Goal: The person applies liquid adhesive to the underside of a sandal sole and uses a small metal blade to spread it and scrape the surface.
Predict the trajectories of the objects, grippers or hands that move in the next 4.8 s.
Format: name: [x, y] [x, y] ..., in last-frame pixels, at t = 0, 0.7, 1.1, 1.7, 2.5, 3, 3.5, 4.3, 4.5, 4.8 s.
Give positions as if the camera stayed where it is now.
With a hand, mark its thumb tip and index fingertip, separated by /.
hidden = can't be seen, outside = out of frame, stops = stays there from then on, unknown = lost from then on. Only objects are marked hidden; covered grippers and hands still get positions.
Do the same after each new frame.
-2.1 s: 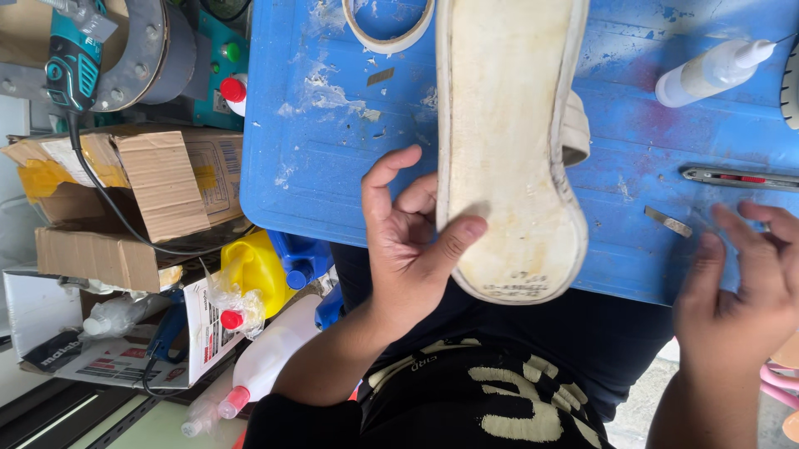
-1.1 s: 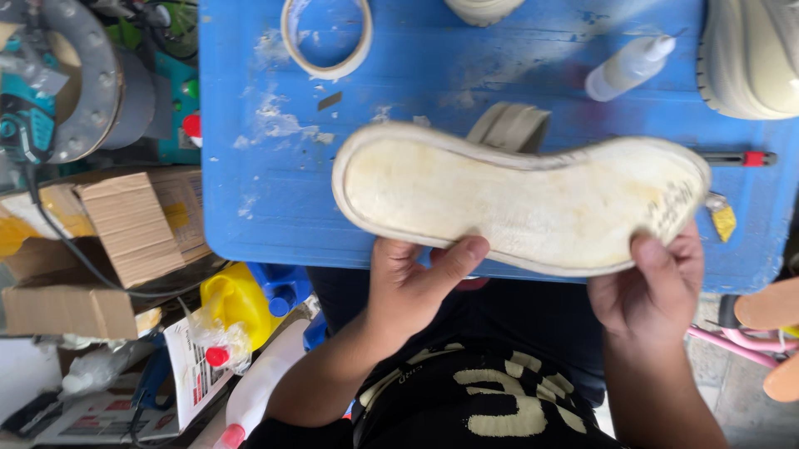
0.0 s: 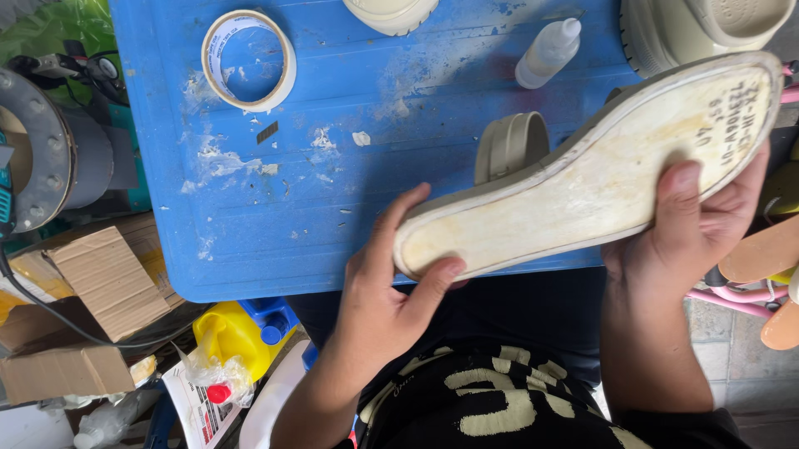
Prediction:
cream sandal with handwriting on its sole: [593, 187] [540, 197] [544, 200] [538, 204] [529, 193] [565, 193] [519, 197] [441, 197] stops
small metal blade with yellow tape grip: [673, 183] [673, 183] [673, 183] [673, 183] [673, 183] [673, 183] [673, 183] [660, 194] [666, 222] [691, 243]
left hand: [456, 251]/[419, 209] [533, 264]/[474, 171] [528, 247]/[476, 176] [527, 279]/[483, 223] [480, 249]/[480, 205] [468, 262]/[447, 219] [439, 254]/[425, 230] [489, 237]/[475, 203] [630, 261]/[625, 205] [703, 252]/[702, 227]
right hand: [672, 172]/[719, 116] [623, 213]/[671, 138] [578, 227]/[687, 156] [581, 226]/[683, 152] [575, 212]/[660, 141] [631, 191]/[667, 128] [578, 175]/[631, 114] [661, 202]/[684, 202] [660, 231]/[689, 224] [678, 254]/[701, 240]

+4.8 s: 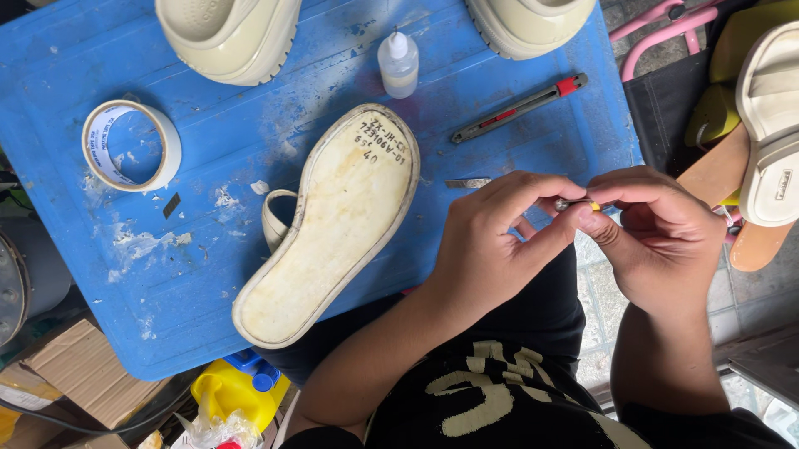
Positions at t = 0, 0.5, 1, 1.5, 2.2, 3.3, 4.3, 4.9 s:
small metal blade with yellow tape grip: [581, 205] [593, 202] [708, 166] [655, 207] [600, 203] [636, 199] [675, 189] [609, 206]
left hand: [585, 215]/[577, 191] [577, 211]/[572, 193] [622, 165]/[623, 138] [636, 199]/[658, 180] [555, 224]/[545, 216] [557, 233]/[546, 217] [577, 216]/[566, 202] [573, 228]/[565, 222]
right hand: [579, 215]/[594, 197] [596, 214]/[606, 202] [717, 179]/[734, 171] [674, 216]/[680, 194] [611, 213]/[618, 198] [655, 203]/[664, 188] [689, 198]/[689, 198] [594, 230]/[630, 220]

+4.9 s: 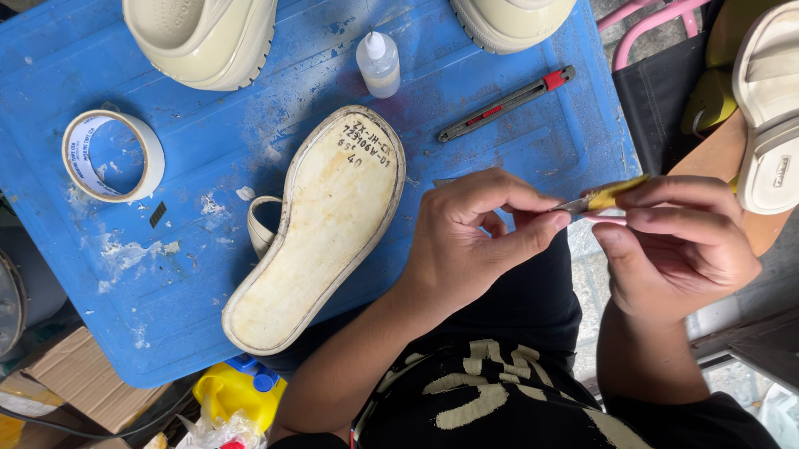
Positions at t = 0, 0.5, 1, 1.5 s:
small metal blade with yellow tape grip: [602, 197] [582, 216] [526, 222] [515, 222]
left hand: [563, 222]/[555, 216] [535, 243]/[527, 236] [431, 194]/[441, 189] [475, 224]/[475, 213]
right hand: [587, 222]/[623, 211] [584, 219]/[639, 165] [532, 231]/[535, 209] [529, 225]/[526, 216]

